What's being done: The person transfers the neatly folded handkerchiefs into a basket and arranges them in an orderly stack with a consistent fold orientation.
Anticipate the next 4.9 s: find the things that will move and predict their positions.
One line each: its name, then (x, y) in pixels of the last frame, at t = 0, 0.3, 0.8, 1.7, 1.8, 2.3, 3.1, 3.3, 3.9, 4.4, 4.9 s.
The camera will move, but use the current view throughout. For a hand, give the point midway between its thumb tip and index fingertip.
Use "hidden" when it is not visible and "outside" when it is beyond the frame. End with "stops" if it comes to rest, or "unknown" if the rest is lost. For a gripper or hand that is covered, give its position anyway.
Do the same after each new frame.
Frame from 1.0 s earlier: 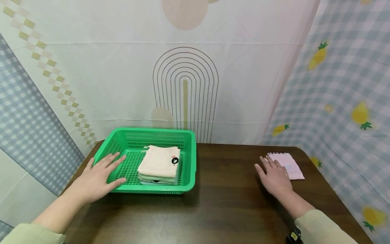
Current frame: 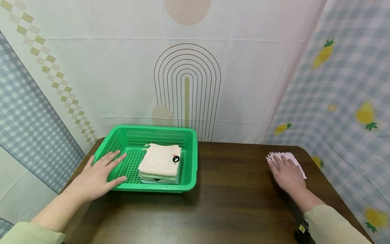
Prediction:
right hand: (272, 159) (276, 159) (278, 160) (285, 160) (286, 160) (288, 160) (285, 163) (286, 163) (286, 165) (283, 166) (279, 161)

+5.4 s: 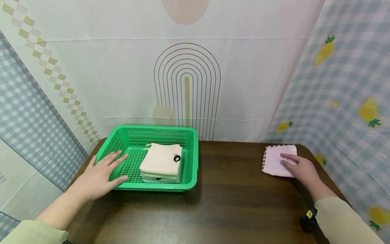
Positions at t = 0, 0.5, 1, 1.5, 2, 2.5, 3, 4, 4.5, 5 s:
folded pink handkerchief with striped edge: (280, 161) (275, 162) (273, 161) (272, 161) (269, 159) (263, 158) (256, 156) (242, 152) (235, 150) (228, 145)
right hand: (281, 157) (277, 158) (275, 158) (273, 158) (272, 155) (267, 153) (259, 153) (246, 148) (239, 146) (233, 141)

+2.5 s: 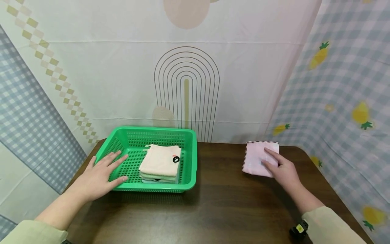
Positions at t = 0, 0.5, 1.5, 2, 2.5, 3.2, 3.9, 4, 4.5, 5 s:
folded pink handkerchief with striped edge: (261, 159) (254, 157) (240, 153) (233, 150) (226, 146) (212, 143) (196, 143) (193, 143) (183, 144) (174, 145)
right hand: (265, 155) (257, 154) (243, 149) (237, 147) (231, 142) (218, 139) (201, 139) (198, 139) (187, 139) (177, 140)

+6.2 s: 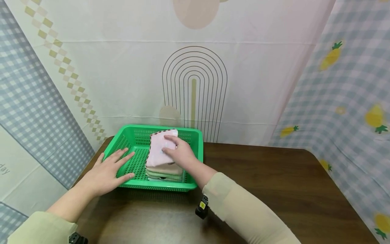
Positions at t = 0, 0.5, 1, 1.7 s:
folded pink handkerchief with striped edge: (163, 148) (164, 155) stops
right hand: (165, 142) (168, 151) (170, 154) (170, 155)

